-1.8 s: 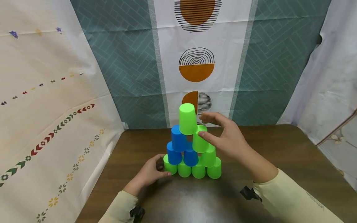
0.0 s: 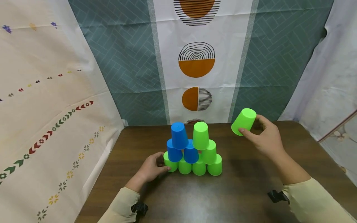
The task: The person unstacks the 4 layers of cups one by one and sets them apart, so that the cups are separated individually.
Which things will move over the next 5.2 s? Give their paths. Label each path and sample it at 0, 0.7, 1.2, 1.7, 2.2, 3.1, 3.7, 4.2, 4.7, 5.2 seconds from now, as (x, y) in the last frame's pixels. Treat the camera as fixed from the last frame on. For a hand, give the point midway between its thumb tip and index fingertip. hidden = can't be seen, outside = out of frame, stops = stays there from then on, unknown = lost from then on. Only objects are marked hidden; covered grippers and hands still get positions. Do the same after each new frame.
green plastic cup: (244, 122) (260, 136) (265, 138) stops
right hand: (243, 124) (260, 136) (266, 138) (266, 140) (266, 141) (266, 141) (268, 138) (252, 125) (215, 129) (199, 131)

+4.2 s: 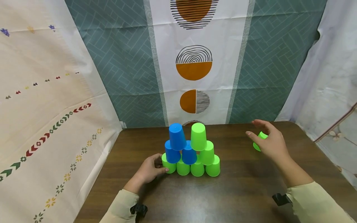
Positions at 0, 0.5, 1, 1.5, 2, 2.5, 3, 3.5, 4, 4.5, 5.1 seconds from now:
green plastic cup: (198, 137) (198, 137) (198, 137) (200, 134) (224, 131) (252, 132) (273, 139) (278, 149) (276, 151) stops
right hand: (249, 127) (212, 131) (196, 133) (199, 131) (224, 129) (251, 131) (274, 138) (280, 146) (277, 149) stops

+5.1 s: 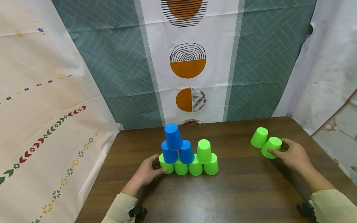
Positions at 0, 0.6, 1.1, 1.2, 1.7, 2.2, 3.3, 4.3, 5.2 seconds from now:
blue plastic cup: (173, 137) (173, 137) (173, 137) (173, 137) (173, 137) (173, 137) (173, 136) (220, 131) (269, 152)
right hand: (273, 146) (274, 146) (263, 132) (256, 130) (210, 130) (177, 133) (171, 136) (220, 130) (270, 152)

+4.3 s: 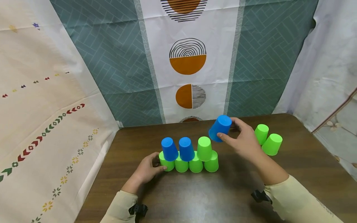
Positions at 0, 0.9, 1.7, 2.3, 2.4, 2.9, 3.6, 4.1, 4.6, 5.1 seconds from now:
blue plastic cup: (220, 128) (270, 149) (280, 157) stops
right hand: (220, 127) (271, 149) (282, 156) (282, 157) (283, 157) (283, 157) (280, 144) (243, 141) (212, 141) (201, 146)

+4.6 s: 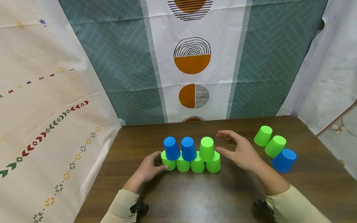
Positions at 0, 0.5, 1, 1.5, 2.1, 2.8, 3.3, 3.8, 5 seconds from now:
green plastic cup: (207, 149) (207, 149) (207, 149) (208, 147) (233, 144) (276, 164) (287, 174) (289, 175) (292, 175)
right hand: (216, 141) (204, 146) (205, 146) (207, 144) (232, 141) (276, 161) (286, 172) (288, 172) (289, 172)

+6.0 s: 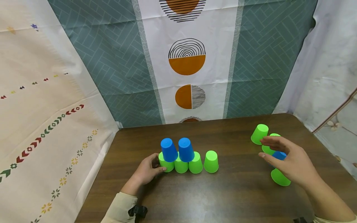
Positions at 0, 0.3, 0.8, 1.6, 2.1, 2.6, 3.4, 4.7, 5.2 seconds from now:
blue plastic cup: (186, 149) (186, 149) (186, 149) (187, 150) (210, 145) (237, 141) (245, 142) stops
right hand: (260, 148) (226, 144) (191, 145) (184, 147) (208, 143) (238, 137) (246, 138) (248, 138) (247, 130)

